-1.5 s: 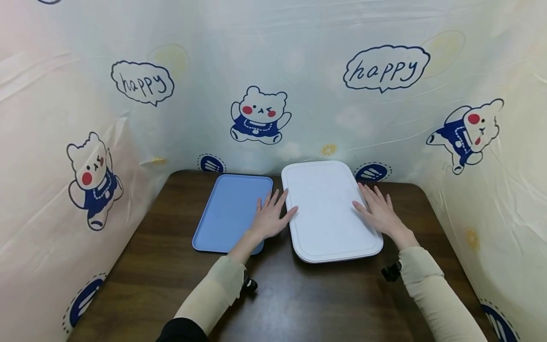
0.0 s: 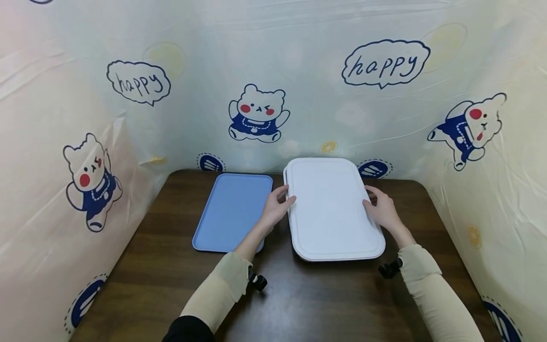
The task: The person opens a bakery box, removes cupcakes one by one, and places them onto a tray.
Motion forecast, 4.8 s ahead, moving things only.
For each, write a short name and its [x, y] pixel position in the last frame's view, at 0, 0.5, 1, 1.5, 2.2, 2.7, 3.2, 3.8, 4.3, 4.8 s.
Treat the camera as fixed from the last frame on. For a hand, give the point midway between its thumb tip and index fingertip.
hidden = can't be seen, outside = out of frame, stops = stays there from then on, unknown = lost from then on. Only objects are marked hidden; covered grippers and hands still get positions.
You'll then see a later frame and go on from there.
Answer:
white box lid: [334, 207] [341, 208] [351, 217] [364, 217] [396, 225] [412, 232] [415, 225] [417, 232] [415, 230] [410, 227]
left hand: [284, 191] [286, 193] [295, 198] [305, 196] [339, 204] [357, 211] [377, 218] [386, 228] stops
right hand: [358, 193] [369, 193] [382, 199] [394, 203] [426, 212] [442, 218] [443, 214] [444, 219] [437, 220] [432, 216]

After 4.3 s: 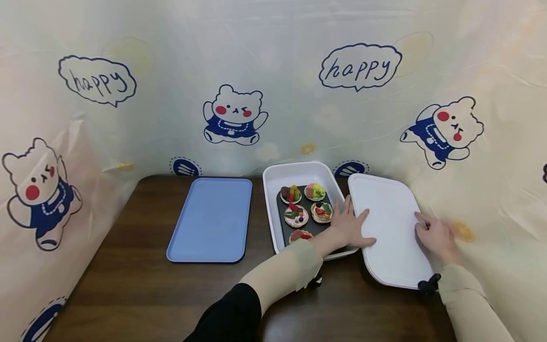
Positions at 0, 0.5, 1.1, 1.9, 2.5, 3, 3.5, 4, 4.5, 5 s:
left hand: [366, 225] [366, 226] [363, 229] [339, 207] [313, 201] [299, 196] [293, 191] [289, 192] [288, 194] [289, 187]
right hand: [411, 218] [406, 214] [402, 219] [390, 211] [361, 194] [338, 207] [330, 222] stops

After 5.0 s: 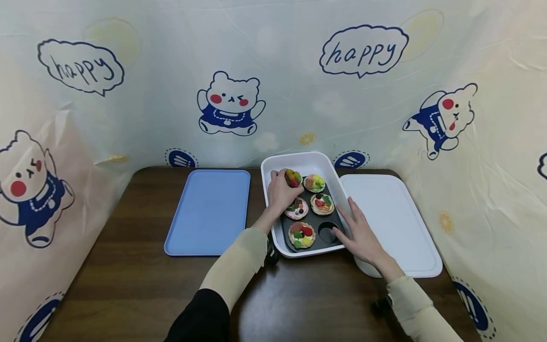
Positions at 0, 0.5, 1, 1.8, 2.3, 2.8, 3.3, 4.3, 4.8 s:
chocolate fruit cupcake: [292, 179] [294, 177] [290, 173] [263, 173] [248, 172] [233, 175] stops
left hand: [288, 179] [292, 176] [288, 173] [260, 172] [243, 171] [229, 175] [226, 177] [232, 177] [227, 178]

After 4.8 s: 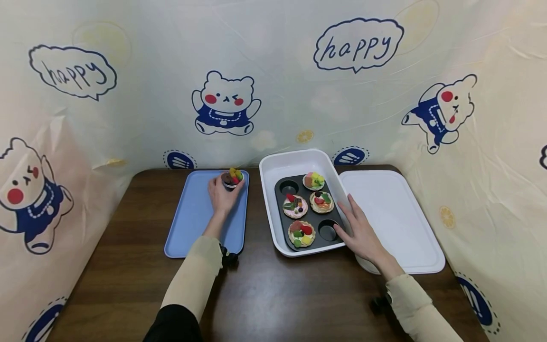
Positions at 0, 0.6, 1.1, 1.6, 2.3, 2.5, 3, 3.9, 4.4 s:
left hand: [225, 178] [230, 180] [263, 189] [289, 200] [296, 205] [295, 206] [295, 208] [291, 200] [292, 197]

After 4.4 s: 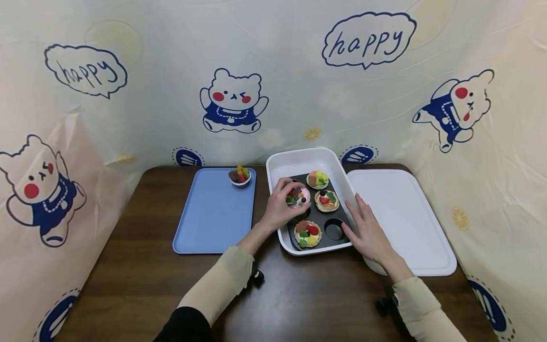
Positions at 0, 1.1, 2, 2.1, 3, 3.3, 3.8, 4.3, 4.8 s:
pink frosted berry cupcake: [297, 197] [290, 192] [238, 180] [231, 181] [202, 178] stops
left hand: [299, 196] [289, 190] [237, 177] [230, 178] [199, 175] [201, 176] [203, 174] [203, 174] [195, 175]

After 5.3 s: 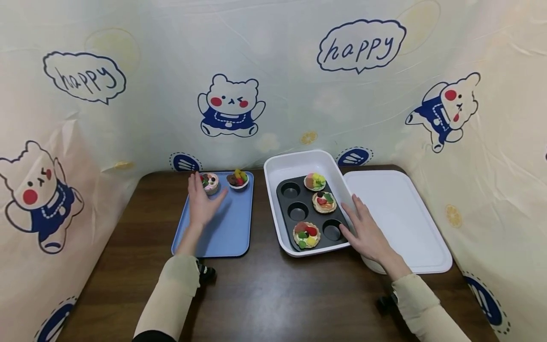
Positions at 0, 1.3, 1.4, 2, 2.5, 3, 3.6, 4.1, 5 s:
yellow cream fruit cupcake: [307, 235] [307, 235] [307, 235] [307, 235] [304, 234] [301, 233] [296, 213] [276, 203] [244, 201]
left hand: [203, 181] [291, 216] [296, 224] [299, 237] [297, 235] [292, 235] [289, 213] [270, 203] [237, 201]
right hand: [334, 215] [344, 222] stops

